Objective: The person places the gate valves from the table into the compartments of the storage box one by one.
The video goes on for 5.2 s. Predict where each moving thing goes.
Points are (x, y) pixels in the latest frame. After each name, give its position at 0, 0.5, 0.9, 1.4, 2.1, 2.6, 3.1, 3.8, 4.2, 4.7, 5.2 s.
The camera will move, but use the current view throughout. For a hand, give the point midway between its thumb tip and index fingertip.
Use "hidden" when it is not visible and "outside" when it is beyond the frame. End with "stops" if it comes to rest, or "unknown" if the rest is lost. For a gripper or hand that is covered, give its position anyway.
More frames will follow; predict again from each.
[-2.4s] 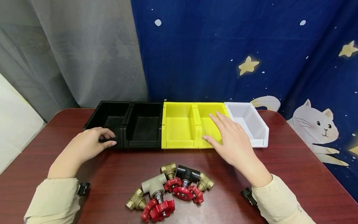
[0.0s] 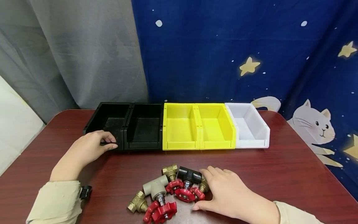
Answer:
brass gate valve with red handwheel: (201, 189) (203, 189) (208, 187) (220, 178) (238, 155) (248, 140) (252, 132) (248, 125) (244, 125) (242, 127) (241, 129)
right hand: (194, 189) (194, 186) (200, 184) (211, 179) (230, 153) (240, 139) (244, 131) (242, 125) (239, 125) (237, 127) (234, 131)

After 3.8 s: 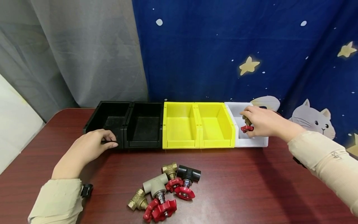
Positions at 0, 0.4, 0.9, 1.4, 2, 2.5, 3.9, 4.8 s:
brass gate valve with red handwheel: (247, 124) (244, 124) (241, 126) stops
right hand: (241, 124) (238, 124) (236, 126) (234, 130) (234, 129) (236, 123) (210, 141) (189, 167)

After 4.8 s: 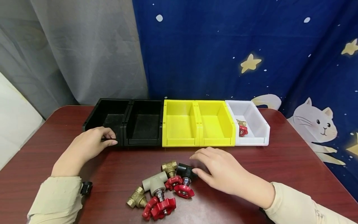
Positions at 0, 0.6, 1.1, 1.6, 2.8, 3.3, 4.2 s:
black gate valve with red handwheel: (186, 180) (186, 180) (184, 181) (185, 181) (205, 160) (212, 145) (214, 123)
right hand: (189, 166) (176, 177) (173, 180) (174, 180) (193, 158) (202, 144) (205, 123)

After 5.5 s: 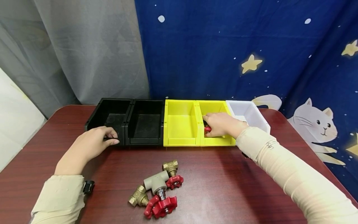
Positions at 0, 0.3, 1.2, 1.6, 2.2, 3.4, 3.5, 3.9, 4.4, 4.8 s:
right hand: (201, 128) (200, 127) (200, 126) (202, 125) (207, 127) (222, 125) (225, 125) (233, 124) (241, 124) (243, 132)

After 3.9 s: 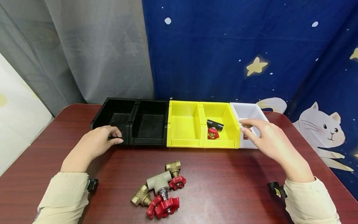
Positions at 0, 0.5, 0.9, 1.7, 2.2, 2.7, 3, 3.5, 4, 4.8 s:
right hand: (237, 126) (246, 126) (248, 134) (246, 143) stops

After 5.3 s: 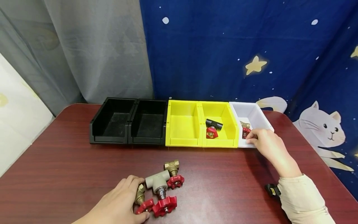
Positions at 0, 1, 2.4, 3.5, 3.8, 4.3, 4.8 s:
brass gate valve with red handwheel: (142, 200) (136, 193) (171, 147) (183, 129) (184, 128) (185, 124) (185, 125)
left hand: (144, 201) (139, 190) (172, 144) (184, 128) (185, 127) (185, 124) (186, 124)

